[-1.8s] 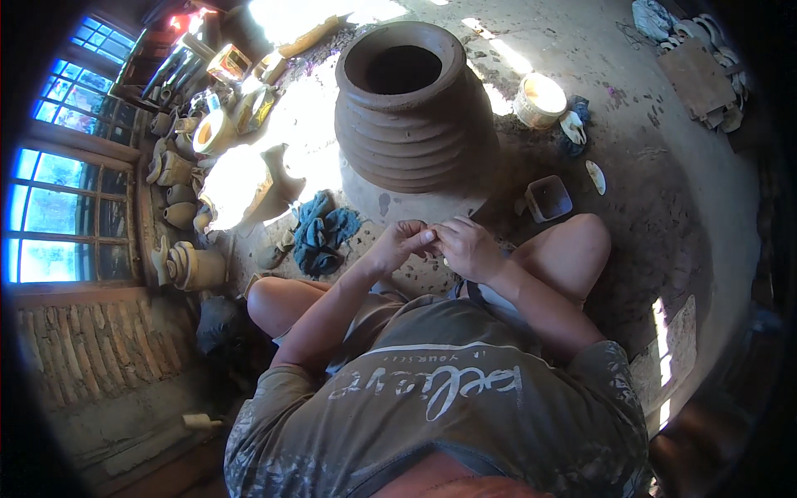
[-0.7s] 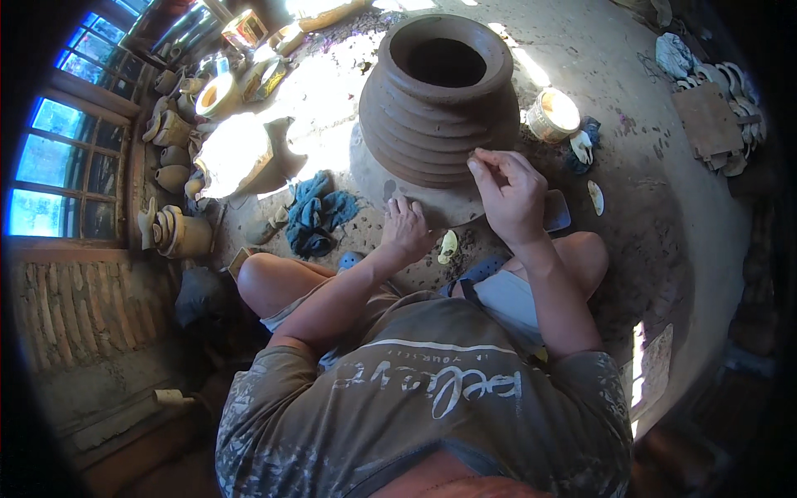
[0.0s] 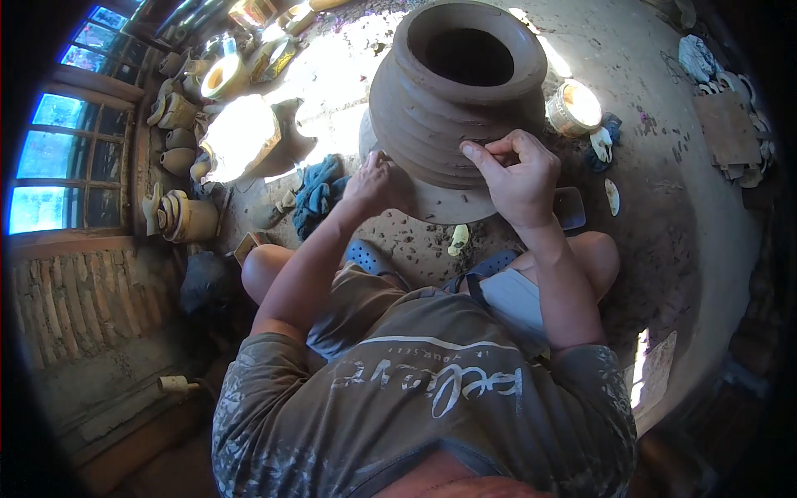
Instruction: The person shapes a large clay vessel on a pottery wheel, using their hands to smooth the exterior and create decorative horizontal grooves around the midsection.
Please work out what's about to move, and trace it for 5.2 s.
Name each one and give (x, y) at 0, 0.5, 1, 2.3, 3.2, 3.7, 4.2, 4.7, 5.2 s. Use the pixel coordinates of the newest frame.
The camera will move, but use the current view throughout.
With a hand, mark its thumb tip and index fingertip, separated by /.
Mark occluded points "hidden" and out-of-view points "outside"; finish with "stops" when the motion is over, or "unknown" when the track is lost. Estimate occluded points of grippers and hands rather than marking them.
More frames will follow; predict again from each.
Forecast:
round pottery wheel: (442, 205) (441, 203) (443, 196) (440, 181) stops
left hand: (402, 204)/(395, 166) (388, 202)/(389, 148) (456, 230)/(434, 203) (457, 221)/(454, 230) (424, 209)/(413, 201) (480, 230)/(474, 247) (408, 233)/(400, 179) (386, 215)/(382, 173) (380, 213)/(378, 171)
right hand: (469, 147)/(496, 156) (560, 136)/(562, 128) (506, 168)/(525, 125) (459, 233)/(460, 222) (475, 213)/(484, 209) (480, 251)/(483, 237) (633, 309)/(631, 308) (631, 322)/(625, 326) (638, 347)/(634, 351)

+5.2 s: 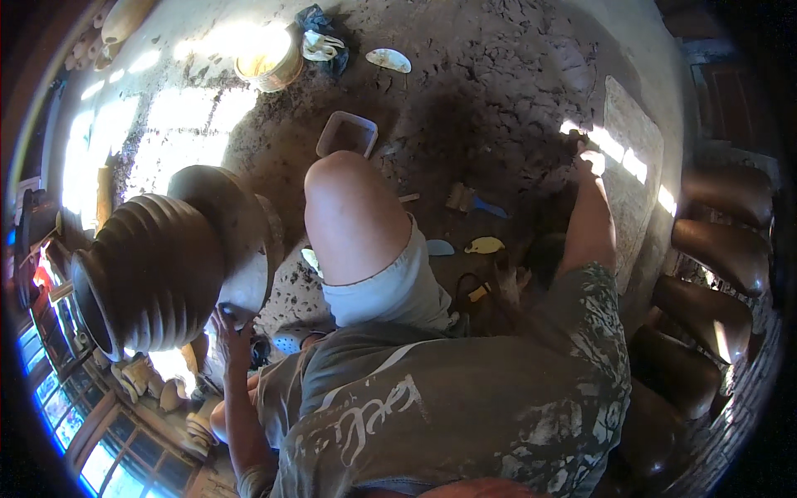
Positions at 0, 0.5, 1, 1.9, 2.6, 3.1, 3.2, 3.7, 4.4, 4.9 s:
small lump of clay: hidden hidden (578, 146) (527, 115) (233, 327) (236, 365) (248, 359) (253, 345) (254, 346) (252, 329)
left hand: (249, 324)/(218, 305) (245, 328)/(212, 306) (247, 329)/(211, 307) (269, 314)/(241, 296) (221, 325)/(242, 312) (211, 369)/(235, 330) (220, 359)/(250, 327) (245, 351)/(271, 336) (228, 347)/(266, 334) (247, 335)/(263, 323)
right hand: (585, 137)/(586, 143) (574, 139)/(584, 142) (584, 148)/(590, 150) (540, 119)/(535, 113) (250, 338)/(229, 332) (249, 358)/(204, 361) (260, 353)/(225, 355) (272, 365)/(244, 342) (265, 350)/(238, 333) (270, 334)/(251, 322)

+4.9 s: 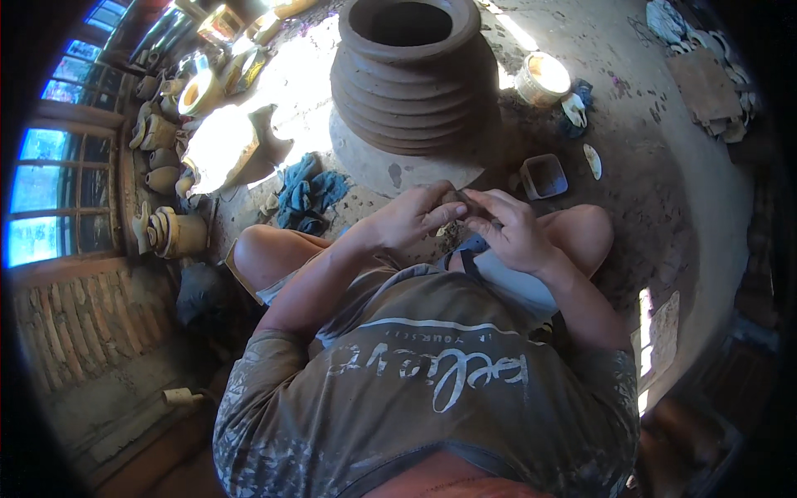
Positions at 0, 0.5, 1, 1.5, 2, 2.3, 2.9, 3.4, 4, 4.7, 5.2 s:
round pottery wheel: (411, 172) (411, 172) (411, 172) (411, 172) (410, 170) (423, 174) (427, 179) (425, 175) (413, 175) (413, 175) (427, 174)
small lump of clay: (458, 204) (464, 208) (468, 197) (424, 184) hidden hidden hidden hidden (447, 212) (448, 195) hidden
left hand: (463, 204)/(457, 210) (463, 186)/(472, 198) (475, 180)/(473, 176) (439, 197)/(433, 188) (412, 211)/(418, 185) (408, 206)/(404, 198) (384, 193)/(381, 185) (379, 187)/(373, 181) (442, 178)/(457, 210) (464, 207)/(457, 194) (432, 200)/(417, 180)
right hand: (471, 223)/(470, 200) (543, 237)/(559, 214) (570, 388)/(569, 390) (579, 378)/(581, 375) (631, 218)/(634, 217) (483, 131)/(481, 128) (440, 109)/(390, 66) (513, 131)/(502, 115) (459, 220)/(452, 201) (471, 212)/(471, 201) (491, 171)/(487, 161)

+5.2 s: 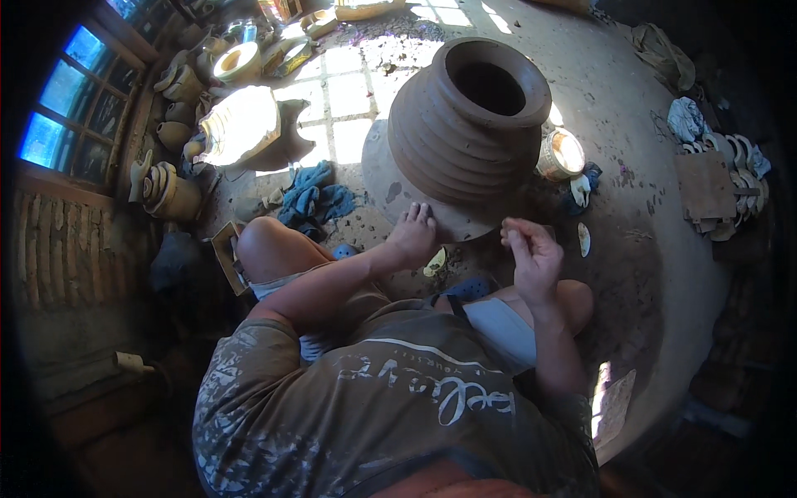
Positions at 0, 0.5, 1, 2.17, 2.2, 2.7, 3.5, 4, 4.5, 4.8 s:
left hand: (438, 241)/(427, 219) (435, 249)/(432, 229) (424, 253)/(423, 226) (397, 225)/(393, 205) (395, 222)/(391, 202) (380, 192)/(381, 170) (423, 262)/(424, 251) (456, 260)/(470, 240) (474, 245)/(475, 242) (449, 223)/(449, 256)
right hand: (510, 232)/(508, 223) (476, 150)/(475, 140) (467, 150)/(463, 138) (465, 149)/(460, 136) (464, 150)/(460, 136) (490, 163)/(484, 150) (499, 179)/(515, 146) (510, 170)/(522, 144) (466, 213)/(468, 198) (455, 253)/(457, 241)

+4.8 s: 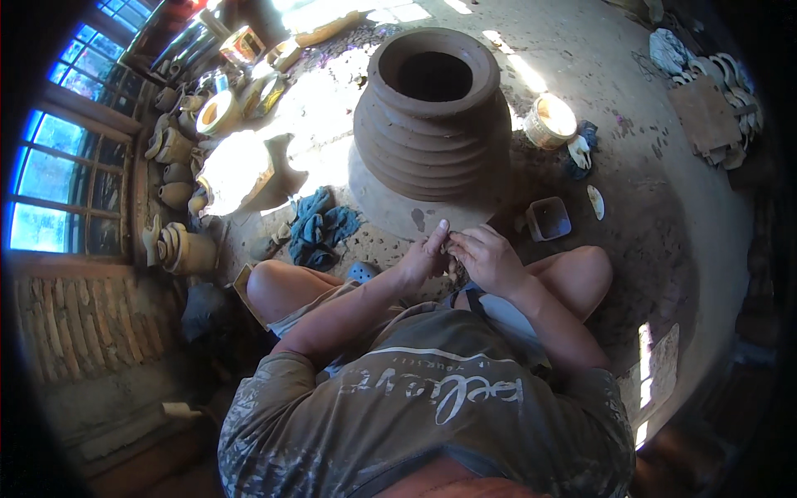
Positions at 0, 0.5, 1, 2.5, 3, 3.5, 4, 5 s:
left hand: (445, 222)/(454, 254) (454, 228)/(456, 246) (465, 251)/(444, 232) (441, 252)/(432, 233) (384, 220)/(382, 204) (369, 175)/(366, 158) (366, 170)/(361, 156) (477, 256)/(480, 246)
right hand: (455, 252)/(455, 239) (460, 251)/(462, 244) (485, 202)/(485, 190) (423, 138)/(420, 134) (423, 147)/(415, 139) (443, 154)/(432, 146) (496, 139)/(491, 135) (453, 176)/(472, 129)

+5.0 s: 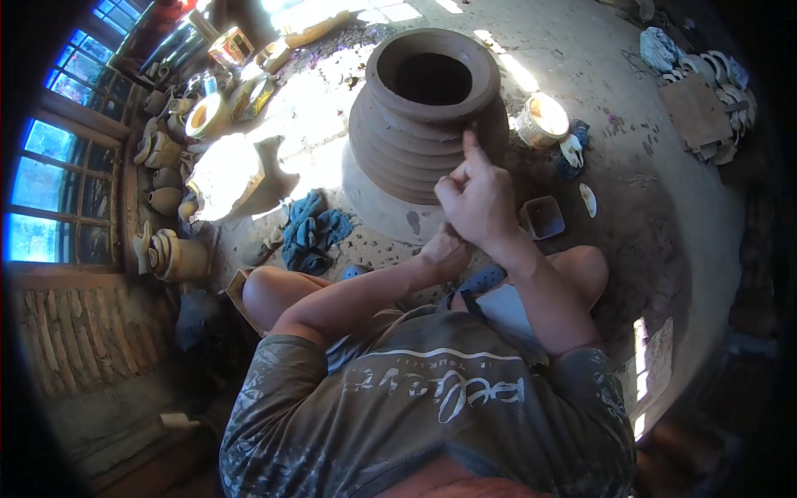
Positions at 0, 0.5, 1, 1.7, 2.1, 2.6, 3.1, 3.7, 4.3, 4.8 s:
round pottery wheel: (415, 220) (417, 220) (416, 227) (417, 234) (421, 227) (420, 220) (420, 220) (420, 220) (420, 220) (430, 213)
small lump of clay: hidden hidden hidden hidden hidden (433, 254) (443, 247) (453, 260) (446, 258) hidden
left hand: (472, 257)/(475, 247) (464, 260)/(465, 244) (387, 254)/(380, 239) (348, 190)/(355, 175) (375, 218)/(371, 210) (428, 229)/(438, 266) (453, 252)/(454, 258) (451, 257)/(458, 257) (445, 243)/(451, 255) (454, 240)/(439, 228)
right hand: (450, 178)/(468, 130) (455, 149)/(451, 141) (439, 161)/(438, 157) (487, 154)/(474, 144) (488, 202)/(495, 193) (450, 265)/(444, 244) (462, 267)/(455, 246) (466, 271)/(459, 252) (459, 268)/(460, 254) (491, 228)/(493, 222)

